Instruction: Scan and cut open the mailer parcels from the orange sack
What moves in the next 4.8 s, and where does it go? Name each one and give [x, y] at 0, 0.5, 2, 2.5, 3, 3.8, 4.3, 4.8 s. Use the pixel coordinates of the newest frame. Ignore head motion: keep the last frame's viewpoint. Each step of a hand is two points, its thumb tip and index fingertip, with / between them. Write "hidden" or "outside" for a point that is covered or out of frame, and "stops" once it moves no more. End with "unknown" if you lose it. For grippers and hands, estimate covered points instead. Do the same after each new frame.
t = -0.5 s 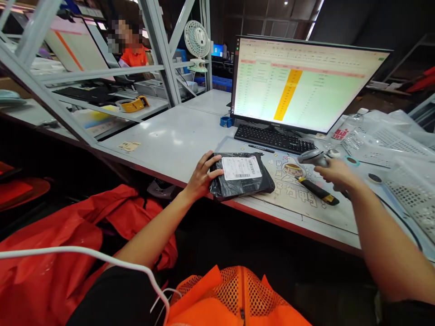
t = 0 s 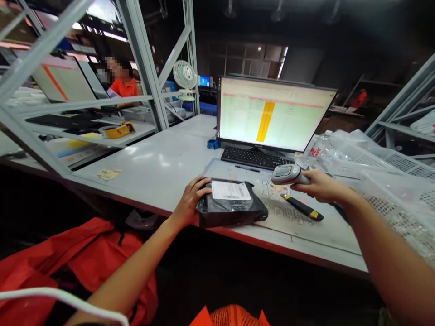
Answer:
small black mailer parcel: [231, 203] [221, 190] [227, 190] [216, 196] [216, 192] [220, 191] [224, 187] [225, 190]
grey barcode scanner: [291, 176] hidden hidden hidden hidden [309, 193] stops
black and yellow utility knife: [303, 208] [303, 208] hidden hidden hidden [265, 166] [233, 168] [220, 174]
left hand: [210, 203]/[212, 191] [202, 199]/[199, 184] [204, 202]/[201, 185] [177, 189]/[180, 178] [205, 208]/[191, 184] [204, 164]/[199, 176] [208, 195]/[199, 183] [207, 194]/[200, 193]

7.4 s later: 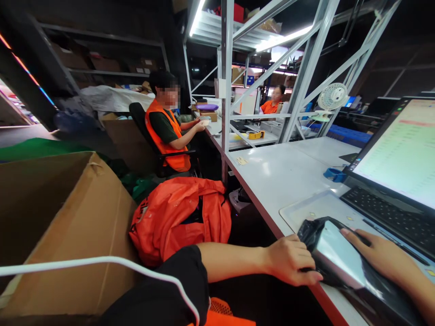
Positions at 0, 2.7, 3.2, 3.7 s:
black and yellow utility knife: [360, 238] outside stops
white and pale blue product box: [338, 254] [259, 206] [267, 204] [315, 201]
left hand: [323, 284]/[306, 272] [238, 206]/[247, 207] [248, 207]/[256, 206] [292, 205]/[290, 197]

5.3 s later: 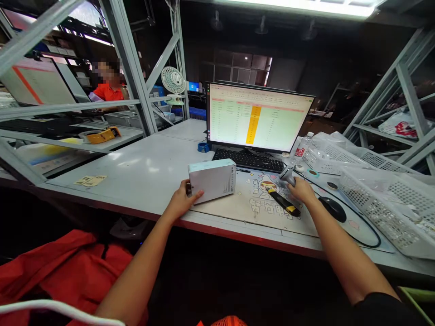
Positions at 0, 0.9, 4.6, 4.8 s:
grey barcode scanner: [290, 177] [291, 186] stops
left hand: [204, 191]/[194, 182] [203, 197]/[195, 187] outside outside
right hand: [289, 185]/[292, 183] [261, 176]/[264, 166] [175, 225]/[176, 202] [175, 224]/[177, 203]

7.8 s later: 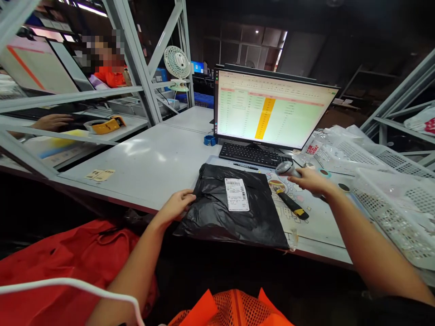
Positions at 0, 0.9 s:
grey barcode scanner: [290, 169] [309, 189]
left hand: [199, 194]/[197, 192] [247, 235]/[247, 206]
right hand: [288, 179]/[293, 179] [278, 173]/[282, 164]

